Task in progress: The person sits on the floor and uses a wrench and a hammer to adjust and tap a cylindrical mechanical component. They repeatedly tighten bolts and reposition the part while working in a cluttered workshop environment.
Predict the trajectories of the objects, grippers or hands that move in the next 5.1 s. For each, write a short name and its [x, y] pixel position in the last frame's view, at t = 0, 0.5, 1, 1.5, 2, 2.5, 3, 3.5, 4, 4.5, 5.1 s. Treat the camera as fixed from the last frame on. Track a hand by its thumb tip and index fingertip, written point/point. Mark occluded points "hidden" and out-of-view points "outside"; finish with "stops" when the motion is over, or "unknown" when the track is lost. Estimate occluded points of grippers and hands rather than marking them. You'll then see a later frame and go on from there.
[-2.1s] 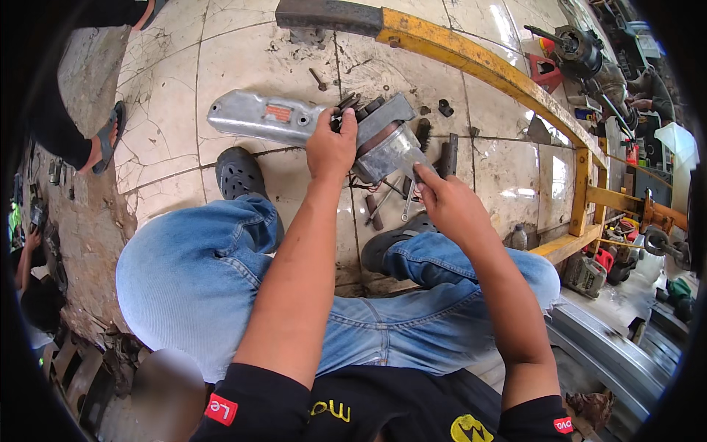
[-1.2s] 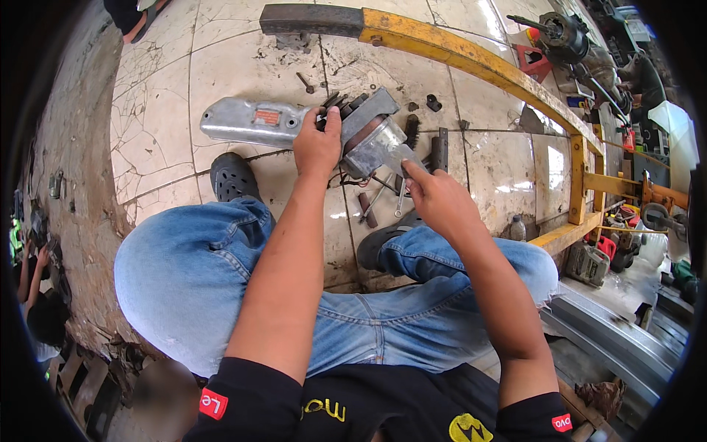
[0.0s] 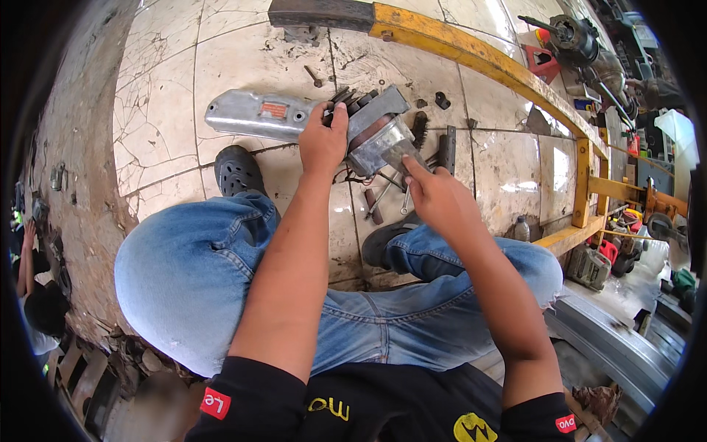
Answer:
metal scraper with dark handle: [404, 157] [401, 149] [402, 160] [392, 167] [396, 151] [392, 158] [385, 164] [386, 163] [420, 145] [395, 146] [402, 146]
left hand: [342, 104]/[328, 106] [341, 103]/[330, 105] [344, 103]/[330, 103] [343, 104]/[330, 105] [344, 103]/[330, 104] [341, 104]/[329, 105] [342, 104]/[330, 105] [342, 104]/[330, 105] [334, 112]/[321, 113] [330, 118]/[315, 122] [331, 117]/[315, 122]
right hand: [411, 178]/[408, 157] [407, 172]/[404, 151] [406, 177]/[407, 148] [402, 188]/[399, 162] [401, 175]/[400, 152] [403, 180]/[402, 158] [395, 185]/[393, 162] [395, 185]/[395, 161] [409, 156]/[414, 152] [388, 154]/[399, 157] [389, 155]/[398, 154]

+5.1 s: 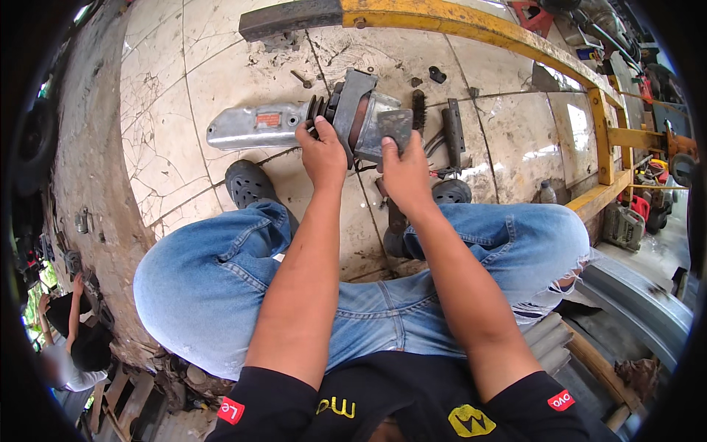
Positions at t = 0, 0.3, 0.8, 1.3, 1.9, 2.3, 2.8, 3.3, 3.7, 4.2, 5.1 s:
metal scraper with dark handle: [397, 130] [406, 131] [400, 123] [397, 125] [401, 126] [398, 123] [399, 130] [398, 127] [410, 121] [401, 128] [399, 127]
left hand: [320, 117]/[309, 124] [330, 114]/[302, 124] [347, 110]/[307, 102] [350, 114]/[308, 105] [351, 112]/[312, 106] [355, 114]/[310, 105] [353, 113]/[320, 100] [350, 114]/[330, 103] stops
right hand: [385, 142]/[395, 140] [392, 137]/[400, 134] [386, 125]/[401, 129] [381, 128]/[396, 131] [386, 127]/[390, 129] [380, 122]/[385, 127] [386, 129]/[390, 133] [384, 127]/[388, 129] [397, 118]/[399, 124] [387, 127]/[391, 131] [388, 126]/[389, 132]

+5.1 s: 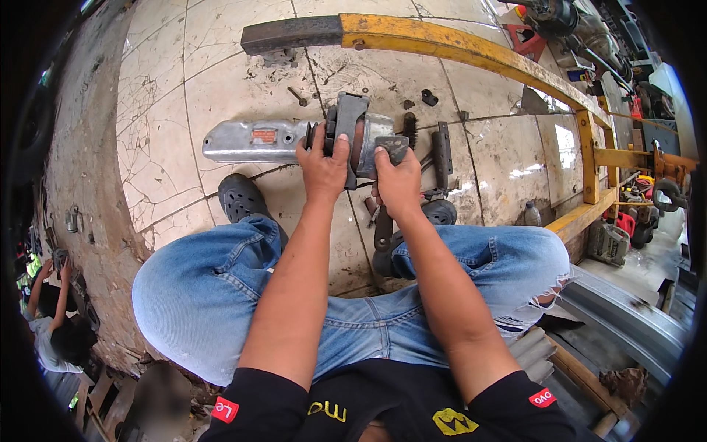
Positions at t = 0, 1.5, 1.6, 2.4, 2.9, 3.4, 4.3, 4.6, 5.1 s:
metal scraper with dark handle: [391, 150] [393, 153] [394, 152] [398, 148] [388, 147] [390, 143] [394, 143] [396, 144] [412, 146]
right hand: [380, 148]/[382, 154] [380, 150]/[382, 153] [381, 150]/[382, 153] [382, 149]/[385, 152] [375, 149]/[380, 151] [379, 146]/[385, 149] [382, 143]/[389, 147] [385, 144]/[392, 147] [397, 145]/[409, 140]

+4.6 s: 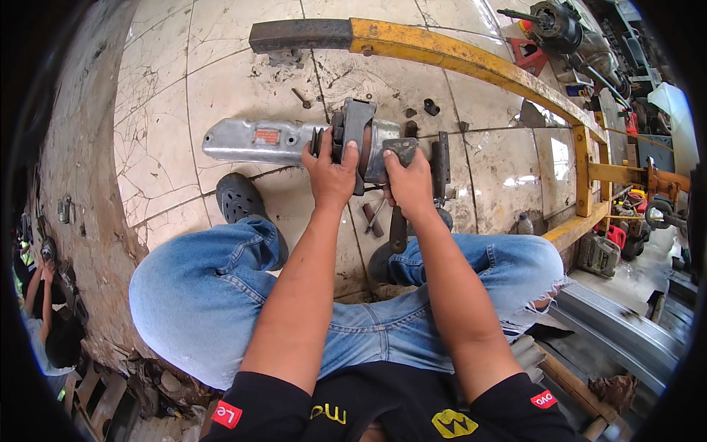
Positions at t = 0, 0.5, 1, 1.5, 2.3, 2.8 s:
metal scraper with dark handle: [401, 152] [417, 155] [409, 153] [401, 154] [405, 152] [408, 151]
right hand: [391, 152]/[397, 155] [402, 153]/[413, 149] stops

